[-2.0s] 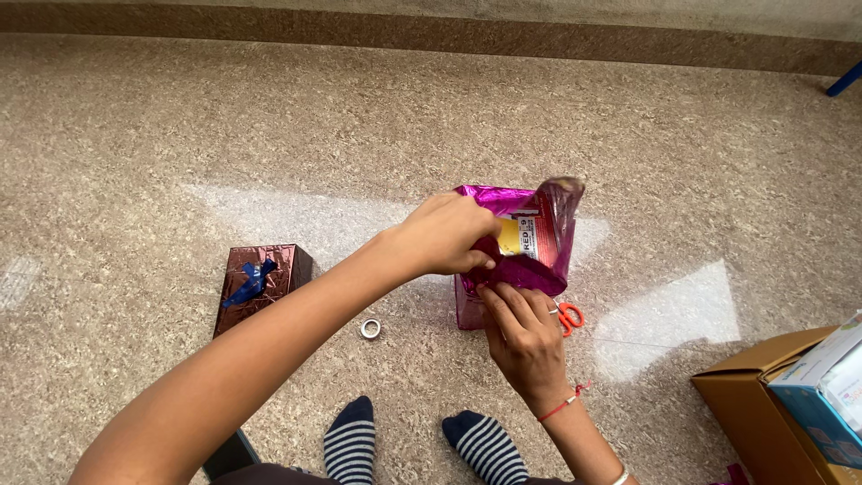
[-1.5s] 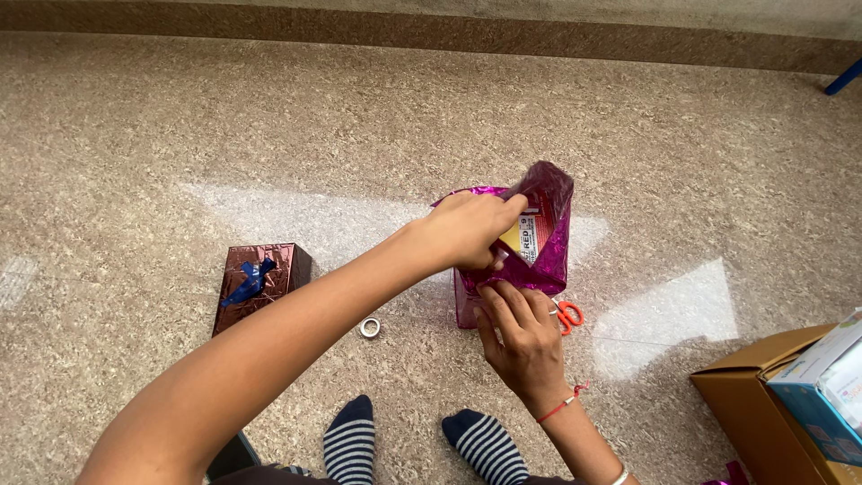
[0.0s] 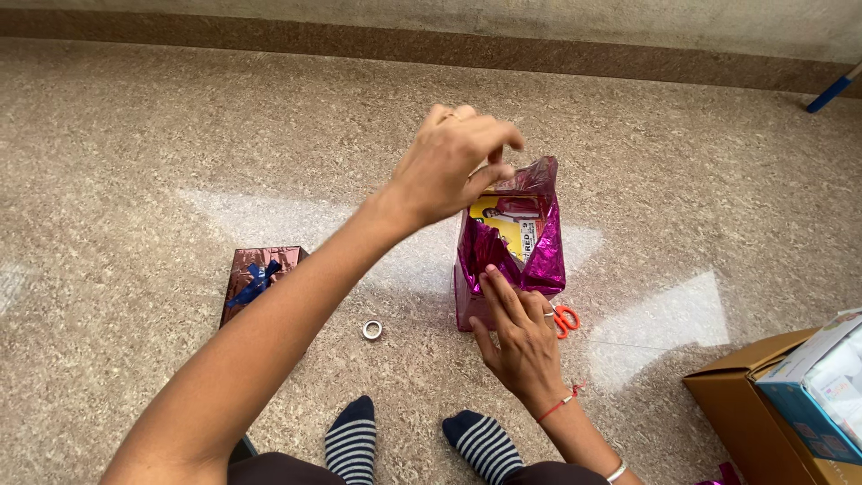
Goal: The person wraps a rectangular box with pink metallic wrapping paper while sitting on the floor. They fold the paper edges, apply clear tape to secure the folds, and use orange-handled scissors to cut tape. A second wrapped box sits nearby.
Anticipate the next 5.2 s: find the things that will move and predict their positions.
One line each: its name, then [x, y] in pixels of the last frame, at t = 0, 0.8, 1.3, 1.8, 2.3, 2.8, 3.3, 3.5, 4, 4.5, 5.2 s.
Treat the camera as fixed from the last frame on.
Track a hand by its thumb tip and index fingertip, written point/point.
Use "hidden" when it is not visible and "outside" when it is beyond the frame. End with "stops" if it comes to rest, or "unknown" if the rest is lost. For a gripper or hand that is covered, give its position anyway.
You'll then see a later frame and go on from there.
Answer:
left hand: [515, 174]/[519, 149] [478, 231]/[470, 200] [485, 255]/[432, 207] [488, 249]/[442, 221] [490, 243]/[450, 222] [485, 242]/[444, 211] [486, 245]/[447, 215] [484, 245]/[441, 215] [480, 236]/[436, 206] [488, 252]/[486, 204] [437, 249]/[445, 243]
right hand: [474, 322]/[486, 274] [483, 321]/[490, 272] [481, 321]/[488, 266] [530, 277]/[577, 241] [540, 239]/[579, 223] [542, 261]/[589, 241] [585, 172]/[633, 130] [500, 272]/[508, 255] [481, 289]/[483, 261] [480, 280]/[484, 258] [470, 287]/[512, 246]

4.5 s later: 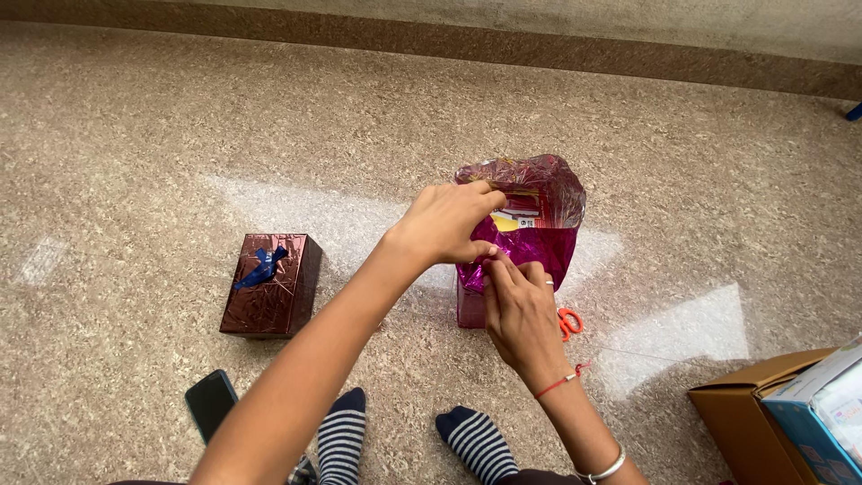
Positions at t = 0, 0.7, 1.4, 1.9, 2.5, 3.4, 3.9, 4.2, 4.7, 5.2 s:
left hand: [494, 253]/[494, 205] [442, 248]/[451, 242] [458, 241]/[465, 213] [463, 240]/[465, 213] [464, 246]/[461, 214] [478, 224]/[434, 180] [475, 244]/[465, 204] [479, 225]/[448, 185] [471, 193]/[473, 162] [454, 179]/[429, 142]
right hand: [484, 280]/[489, 258] [473, 287]/[517, 248] [465, 294]/[492, 258] [448, 301]/[483, 262] [442, 304]/[477, 255] [457, 306]/[485, 252] [488, 314]/[482, 256] [478, 315]/[484, 261] [475, 309]/[484, 257] [476, 306]/[484, 251]

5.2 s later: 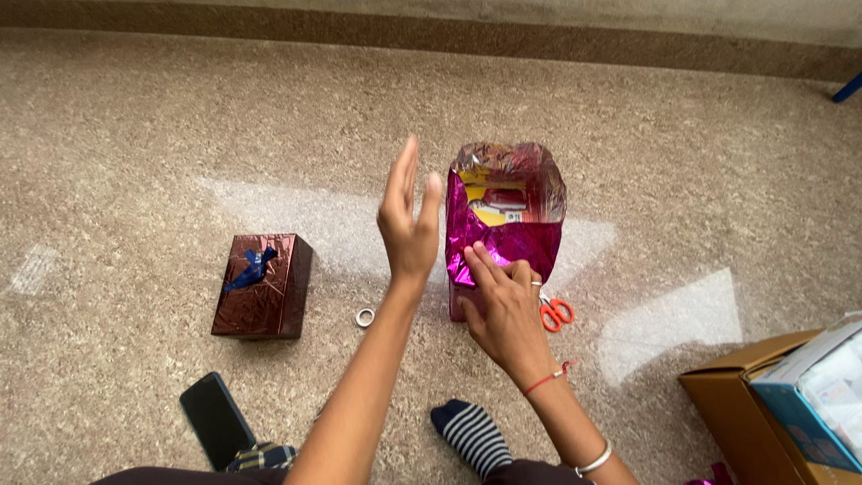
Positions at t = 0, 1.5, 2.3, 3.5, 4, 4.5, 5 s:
left hand: [437, 174]/[411, 137] [478, 245]/[452, 197] [470, 256]/[477, 206] [472, 254]/[474, 201] [472, 254]/[476, 203] [478, 248]/[447, 196] [470, 265]/[439, 233]
right hand: [465, 301]/[471, 246] [489, 297]/[487, 261] [518, 243]/[528, 199] [578, 233]/[596, 202] [558, 237]/[550, 214] [493, 274]/[489, 255] [490, 281]/[489, 258]

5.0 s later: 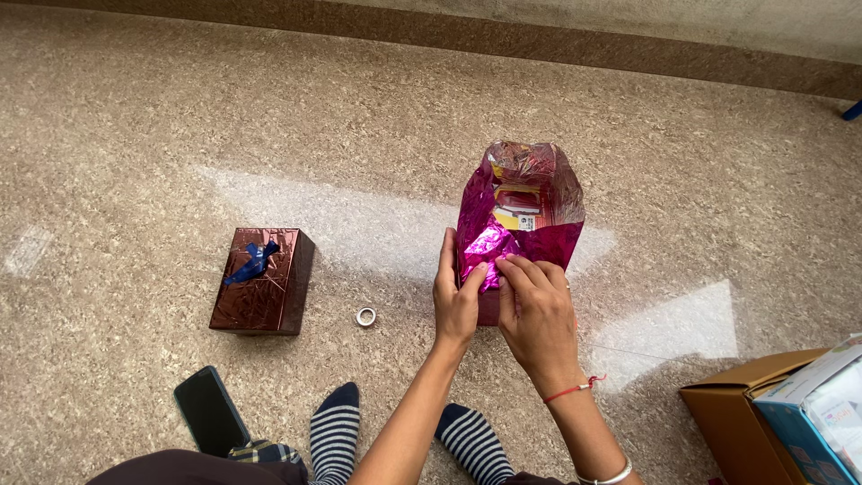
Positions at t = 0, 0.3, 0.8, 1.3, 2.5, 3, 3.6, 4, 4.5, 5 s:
left hand: [482, 265]/[450, 231] [475, 263]/[459, 234] [486, 244]/[435, 212] [503, 232]/[529, 212] [475, 263]/[505, 245] [472, 264]/[468, 242] [464, 237]/[472, 233] [464, 228]/[472, 222] [509, 225]/[506, 200] [469, 256]/[449, 269]
right hand: [503, 281]/[502, 259] [504, 282]/[503, 259] [501, 287]/[528, 264] [499, 288]/[522, 274] [511, 300]/[509, 282] [501, 301]/[502, 284] [483, 307]/[485, 275] [476, 309]/[479, 268] stops

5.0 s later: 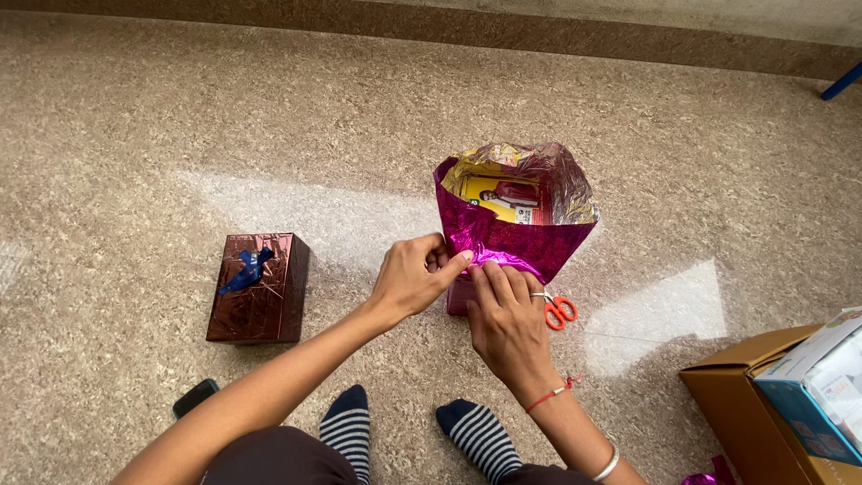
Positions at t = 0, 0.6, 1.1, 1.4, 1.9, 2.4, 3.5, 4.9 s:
left hand: [464, 255]/[444, 268] [445, 201]/[433, 224] [452, 225]/[441, 234] [452, 288]/[466, 265] [465, 275]/[477, 248] [462, 261]/[483, 247] [457, 268]/[474, 236] [456, 261]/[473, 220]
right hand: [471, 305]/[479, 264] [473, 305]/[477, 263] [473, 304]/[477, 263] [473, 306]/[480, 267] [474, 309]/[480, 268] [473, 308]/[481, 266] [475, 305]/[490, 265] [488, 283]/[481, 239]

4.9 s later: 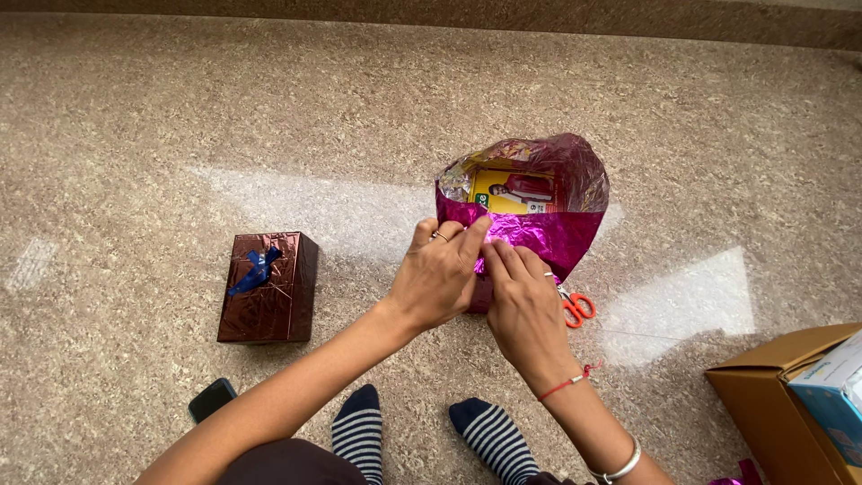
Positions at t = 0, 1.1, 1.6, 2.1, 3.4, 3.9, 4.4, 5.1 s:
left hand: [466, 263]/[483, 221] [478, 220]/[484, 206] [468, 216]/[404, 152] [487, 229]/[465, 207] [485, 296]/[479, 240] [483, 289]/[482, 235] [487, 296]/[478, 234] [489, 306]/[483, 233]

